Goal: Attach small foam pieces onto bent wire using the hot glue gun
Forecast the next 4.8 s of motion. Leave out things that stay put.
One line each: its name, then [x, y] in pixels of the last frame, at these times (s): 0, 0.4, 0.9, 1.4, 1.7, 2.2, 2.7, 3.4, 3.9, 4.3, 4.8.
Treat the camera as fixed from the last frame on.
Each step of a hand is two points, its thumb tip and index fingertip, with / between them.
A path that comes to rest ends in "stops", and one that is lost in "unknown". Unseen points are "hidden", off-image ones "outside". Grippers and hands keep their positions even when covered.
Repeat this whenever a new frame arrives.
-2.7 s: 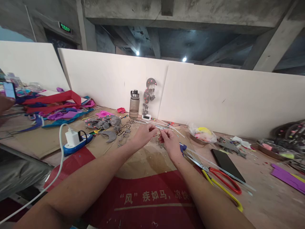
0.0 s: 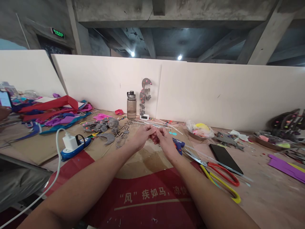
left hand: [157, 127]/[154, 133] [157, 129]/[154, 127] [150, 122]/[149, 123] [140, 121]/[139, 127] [138, 120]/[138, 125] [139, 120]/[139, 125] [140, 121]/[141, 127] [125, 111]/[128, 116] [124, 111]/[128, 116] [126, 114]/[129, 118] [127, 113]/[129, 118]
right hand: [157, 128]/[157, 133] [156, 129]/[156, 130] [162, 127]/[161, 134] [155, 130]/[152, 128] [139, 172]/[138, 155] [131, 221]/[117, 191] outside [136, 138]/[134, 135] [112, 216]/[102, 200] [144, 138]/[141, 136] [142, 137]/[141, 138]

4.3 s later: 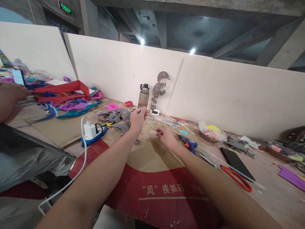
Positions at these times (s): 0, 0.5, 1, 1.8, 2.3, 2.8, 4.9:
gray string: [138, 141] [138, 141] [138, 141] [138, 141] [138, 141] [138, 141] [135, 135]
left hand: [146, 108]/[148, 113] [146, 107]/[148, 113] [148, 109]/[150, 114] [147, 109]/[149, 114] [149, 109]/[150, 114] [147, 108]/[149, 113] [144, 124]/[138, 124]
right hand: [158, 133]/[155, 131] [154, 132]/[153, 133] [156, 137]/[154, 136] [154, 132]/[153, 133] [149, 133]/[150, 130] [150, 132]/[151, 130] [144, 148]/[143, 151]

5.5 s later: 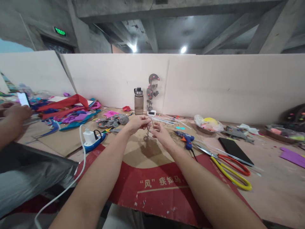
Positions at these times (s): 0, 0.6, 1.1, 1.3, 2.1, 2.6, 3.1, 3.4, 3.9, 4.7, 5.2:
gray string: [148, 132] [142, 126] [145, 107] [178, 113] [166, 145] [196, 114] [156, 137] [160, 136] [160, 132] [159, 132] [156, 140]
left hand: [153, 121]/[150, 124] [142, 109]/[145, 112] [130, 105]/[135, 105] [138, 113]/[139, 115] [166, 129]/[168, 132] [140, 118]/[138, 121] [152, 111]/[158, 119] [158, 119]/[156, 124] [160, 118]/[164, 122] [146, 123]/[144, 126] [161, 119]/[160, 131]
right hand: [150, 130]/[153, 125] [165, 116]/[165, 118] [217, 110]/[216, 109] [233, 108]/[228, 104] [221, 103]/[214, 100] [239, 101]/[232, 101] [157, 123]/[155, 126] [165, 119]/[164, 122] [162, 121]/[160, 123] [179, 113]/[178, 116] [159, 128]/[155, 130]

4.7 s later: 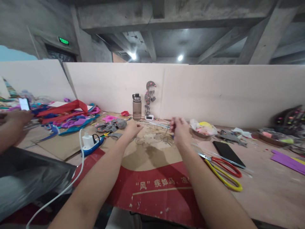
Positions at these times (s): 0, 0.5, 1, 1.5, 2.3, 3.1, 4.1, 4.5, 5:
gray string: [155, 135] [152, 144] [155, 138] [153, 141] [159, 141] [153, 138] [153, 143] [152, 140] [150, 144]
left hand: [143, 127]/[141, 130] [156, 123]/[156, 135] [158, 128]/[156, 133] [161, 134]/[159, 138] [160, 139]/[161, 139] [156, 127]/[154, 130] [160, 129]/[158, 132] [153, 123]/[151, 125] [140, 115]/[139, 119]
right hand: [173, 118]/[172, 120] [155, 132]/[151, 134] [159, 128]/[158, 130] [157, 126]/[158, 130] [157, 130]/[161, 124] [157, 128]/[158, 124] unknown

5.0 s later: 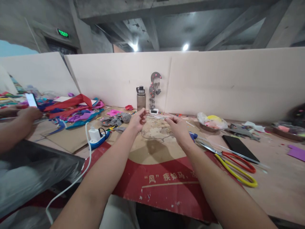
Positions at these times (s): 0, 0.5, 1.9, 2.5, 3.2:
gray string: [157, 137] [183, 127] [157, 132] [158, 136] [159, 146]
left hand: [146, 108]/[145, 112] [171, 140]/[172, 141] [156, 119]/[154, 125] [150, 120]/[149, 122] [153, 120]/[154, 122]
right hand: [167, 118]/[167, 122] [210, 101]/[208, 103] [161, 129]/[160, 133] [151, 145]/[150, 148] [169, 127]/[166, 127]

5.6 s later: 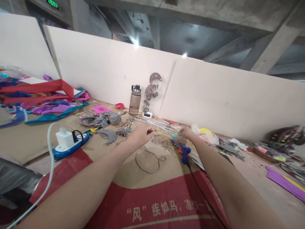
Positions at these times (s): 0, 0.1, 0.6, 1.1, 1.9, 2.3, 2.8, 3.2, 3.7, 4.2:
gray string: [150, 160] [150, 160] [150, 160] [139, 157] [155, 151] [158, 153] [156, 153] [157, 153] [158, 147] [152, 143]
small turquoise piece: [180, 134] [178, 134] [155, 129] [149, 125] [160, 137] [163, 142] [160, 137] [158, 136] [155, 135] [153, 131]
left hand: [153, 133]/[153, 136] [155, 133]/[154, 136] [159, 128]/[156, 130] [152, 125]/[149, 124] [161, 137]/[158, 136] [164, 140]/[163, 139] [161, 137]/[161, 138] [166, 139]/[162, 139] [159, 135]/[156, 136] [154, 129]/[149, 130]
right hand: [177, 132]/[178, 131] [177, 131]/[177, 131] [159, 127]/[161, 127] [138, 162]/[139, 161] [165, 137]/[163, 138] [164, 137]/[163, 138] [163, 137]/[163, 137] [164, 137]/[162, 138] [165, 136]/[163, 137] [156, 140]/[156, 142]

